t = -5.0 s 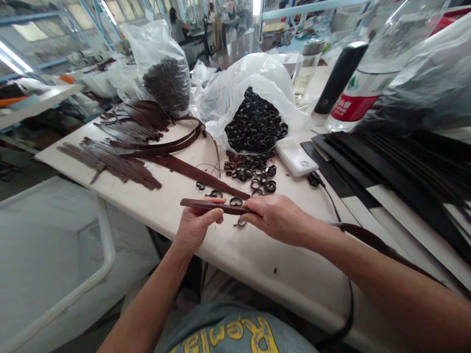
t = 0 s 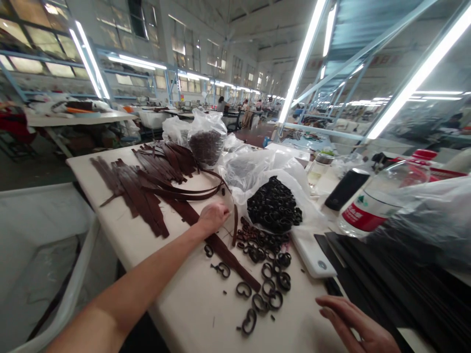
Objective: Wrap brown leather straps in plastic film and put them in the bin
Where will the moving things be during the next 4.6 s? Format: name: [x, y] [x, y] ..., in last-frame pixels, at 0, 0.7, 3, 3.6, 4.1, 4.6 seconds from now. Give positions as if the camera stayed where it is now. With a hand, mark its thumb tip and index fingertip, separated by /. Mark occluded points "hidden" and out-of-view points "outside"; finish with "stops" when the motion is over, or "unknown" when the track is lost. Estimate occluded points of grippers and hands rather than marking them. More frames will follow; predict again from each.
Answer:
brown leather strap: [215, 243] [215, 243] [175, 215] [146, 244] [132, 341] outside
clear plastic film sleeve: [225, 201] [237, 285] outside [70, 307] [42, 289] outside
left hand: [230, 213]/[227, 218] [221, 335]/[224, 339] outside [124, 278]/[126, 275] [83, 275]/[82, 277] [51, 349]/[73, 338]

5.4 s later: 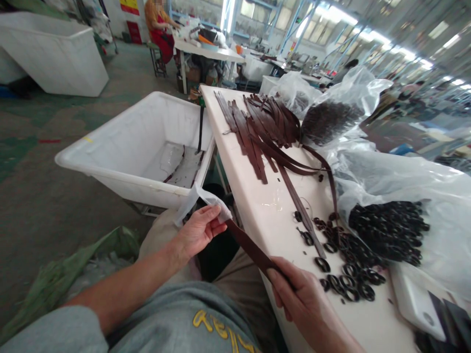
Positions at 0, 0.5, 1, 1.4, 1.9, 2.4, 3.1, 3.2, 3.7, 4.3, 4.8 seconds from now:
brown leather strap: [269, 267] [239, 244] [220, 243] [212, 221] [211, 243] [194, 256] [201, 258] [203, 257] [219, 261] [219, 292] [231, 256]
clear plastic film sleeve: [199, 195] [180, 156] [173, 173] [168, 150] [156, 179] [155, 238] [168, 231] [173, 233] [191, 241] [202, 258] [224, 228]
left hand: [222, 209]/[221, 211] [200, 177]/[203, 179] [194, 201]/[199, 202] [165, 158]/[189, 165] [165, 191]/[163, 194] [174, 248]/[173, 248] [189, 250]/[186, 250] [188, 249]/[185, 248] [176, 231]/[181, 231] [189, 214]/[196, 216] [229, 241]/[233, 228]
right hand: [266, 268]/[259, 271] [236, 242]/[233, 256] [208, 228]/[208, 239] [204, 215]/[201, 219] [206, 241]/[209, 249] [186, 253]/[193, 265] [195, 255]/[202, 270] [196, 252]/[197, 265] [210, 257]/[213, 267] [231, 291]/[230, 265] [224, 248]/[220, 266]

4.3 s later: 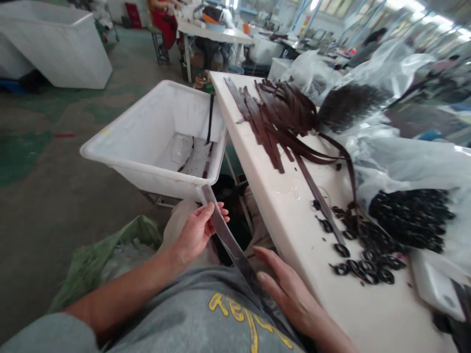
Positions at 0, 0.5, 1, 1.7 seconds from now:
brown leather strap: [249, 273] [258, 242] [268, 250] [277, 251]
clear plastic film sleeve: [230, 243] [250, 215] [261, 239] [280, 248]
left hand: [214, 203]/[220, 204] [258, 227]/[259, 216] [259, 232]/[258, 219] [253, 219]/[246, 218]
right hand: [258, 272]/[253, 250] [251, 234]/[246, 250] [262, 241]/[257, 257] [286, 255]/[270, 229]

